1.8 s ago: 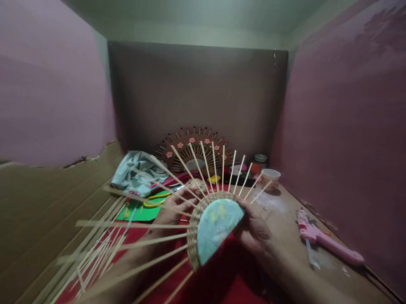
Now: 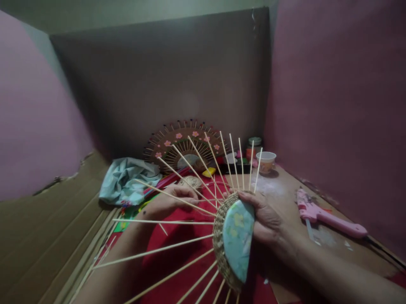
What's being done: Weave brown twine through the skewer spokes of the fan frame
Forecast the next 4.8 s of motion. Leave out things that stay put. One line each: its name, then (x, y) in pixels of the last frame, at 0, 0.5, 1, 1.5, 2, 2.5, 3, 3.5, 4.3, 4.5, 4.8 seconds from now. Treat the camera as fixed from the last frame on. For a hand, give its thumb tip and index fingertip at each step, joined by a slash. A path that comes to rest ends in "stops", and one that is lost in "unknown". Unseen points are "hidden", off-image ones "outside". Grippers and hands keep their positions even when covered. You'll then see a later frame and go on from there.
skewer fan frame with blue half-round base: (227, 236) (225, 239) (223, 245) (225, 244) (226, 236) (226, 232) (226, 231) (219, 232) (226, 225) stops
brown twine strand: (206, 198) (199, 188) (191, 190) (190, 197) (190, 204) (214, 195) (212, 195) (212, 190) (213, 196) (214, 198) (204, 203)
ball of brown twine: (190, 186) (190, 186) (190, 186) (190, 186) (223, 177) (246, 173) (256, 173) stops
left hand: (199, 201)/(201, 204) (178, 174)/(178, 177) (166, 173)/(164, 166) (165, 189)/(167, 186) (189, 192)/(194, 188) (213, 215)/(216, 214) (214, 216)/(225, 213) (217, 213)/(221, 202) (211, 209)/(208, 210) (207, 208)/(205, 210) (193, 208)/(191, 210)
right hand: (236, 196)/(235, 194) (231, 203)/(231, 201) (229, 208)/(229, 205) (233, 204)/(232, 200) (236, 198)/(234, 193) (236, 198)/(236, 194) (239, 203)/(240, 199) (241, 219)/(231, 212) (240, 212)/(234, 206) stops

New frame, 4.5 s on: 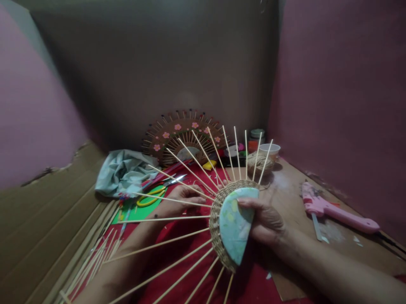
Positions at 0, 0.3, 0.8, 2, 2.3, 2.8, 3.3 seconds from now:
skewer fan frame with blue half-round base: (225, 218) (226, 219) (226, 220) (234, 207) (233, 206) (228, 213) (233, 214)
brown twine strand: (213, 190) (203, 195) (187, 185) (198, 195) (202, 200) (212, 196) (212, 201)
left hand: (205, 201)/(203, 203) (191, 200)/(188, 202) (164, 183)/(163, 184) (181, 209)/(179, 212) (194, 201)/(199, 197) (214, 218)/(218, 220) (209, 210)/(210, 216)
right hand: (239, 204)/(234, 198) (239, 204)/(235, 198) (237, 206)/(233, 200) (244, 193)/(243, 185) (245, 194)/(243, 186) (242, 198)/(239, 192) (243, 198)/(241, 192)

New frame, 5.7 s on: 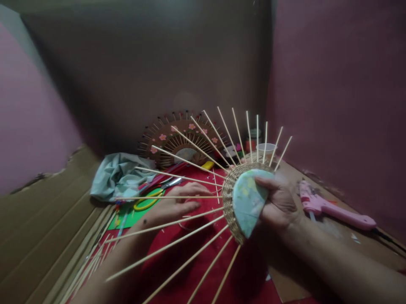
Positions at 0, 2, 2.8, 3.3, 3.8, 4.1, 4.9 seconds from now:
skewer fan frame with blue half-round base: (239, 195) (241, 186) (250, 173) (248, 175) (247, 180) stops
brown twine strand: (197, 215) (208, 220) (187, 193) (187, 193) (214, 202) (205, 216) (211, 193)
left hand: (205, 207)/(214, 197) (212, 207)/(214, 211) (162, 192)/(164, 194) (159, 210)/(159, 214) (209, 214)/(216, 206) (211, 212)/(224, 202) (206, 205)/(216, 204)
right hand: (254, 181)/(254, 174) (246, 197)/(241, 182) (251, 182)/(248, 164) (249, 184)/(249, 166) (251, 187)/(249, 171) stops

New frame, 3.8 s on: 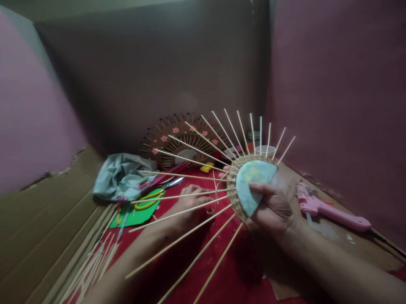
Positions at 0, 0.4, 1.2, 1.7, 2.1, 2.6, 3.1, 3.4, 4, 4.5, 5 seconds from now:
skewer fan frame with blue half-round base: (245, 180) (244, 178) (244, 179) (239, 186) (240, 185) (241, 182) (243, 179) (245, 178) (250, 170) (237, 173) (215, 182)
brown twine strand: (213, 201) (204, 215) (210, 192) (212, 188) (211, 189) (211, 198) (202, 201) (195, 205) (187, 207) (183, 211) (202, 223)
left hand: (208, 213)/(216, 205) (210, 211)/(222, 201) (205, 203)/(215, 203) (226, 224)/(229, 232) (218, 221)/(222, 221) (204, 210)/(205, 217) (185, 229)/(188, 234) (167, 226)/(178, 229) (162, 233)/(172, 202) (176, 232)/(174, 232) (207, 221)/(210, 225)
right hand: (249, 186)/(247, 171) (247, 186)/(246, 171) (248, 188)/(246, 172) (245, 194)/(241, 180) (245, 192)/(242, 179) (245, 190)/(245, 179) (246, 187)/(246, 173) (247, 185)/(247, 169) (246, 179)/(248, 163) (237, 176)/(241, 163) (216, 187)/(217, 170)

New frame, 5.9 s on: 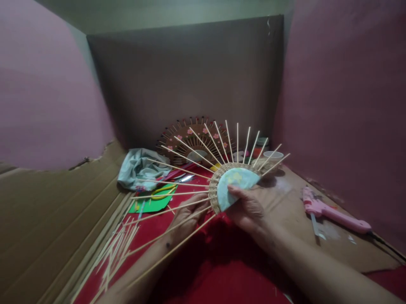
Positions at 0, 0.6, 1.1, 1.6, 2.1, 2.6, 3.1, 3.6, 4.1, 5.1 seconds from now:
skewer fan frame with blue half-round base: (230, 181) (238, 178) (240, 178) (244, 176) (249, 168) (248, 164) (251, 169) (244, 177) (237, 176) (237, 178)
brown twine strand: (209, 208) (205, 205) (208, 210) (196, 205) (189, 217) (214, 218) (214, 258) (222, 258) (219, 257) (213, 257)
left hand: (215, 203)/(219, 193) (204, 205)/(205, 207) (202, 212)/(202, 216) (170, 208)/(169, 211) (157, 212)/(161, 212) (213, 262)/(216, 266) (210, 194)/(212, 190) (215, 194)/(214, 206) unknown
right hand: (228, 188)/(230, 179) (223, 193)/(219, 184) (224, 192)/(222, 180) (228, 190)/(227, 176) (230, 176)/(227, 163) (229, 168)/(227, 157) (228, 179)/(223, 172) (224, 187)/(217, 191) (226, 187)/(223, 185) (224, 191)/(223, 189)

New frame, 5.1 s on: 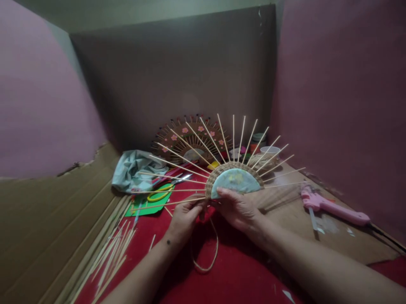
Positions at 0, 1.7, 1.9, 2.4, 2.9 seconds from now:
brown twine strand: (209, 258) (203, 245) (202, 244) (190, 225) (179, 200)
left hand: (207, 202)/(211, 201) (204, 202)/(206, 205) (203, 203)/(205, 204) (179, 201)/(177, 205) (145, 203)/(143, 204)
right hand: (219, 190)/(219, 189) (217, 196)/(216, 193) (216, 197)/(213, 195) (218, 192)/(220, 191) (221, 189)/(223, 186)

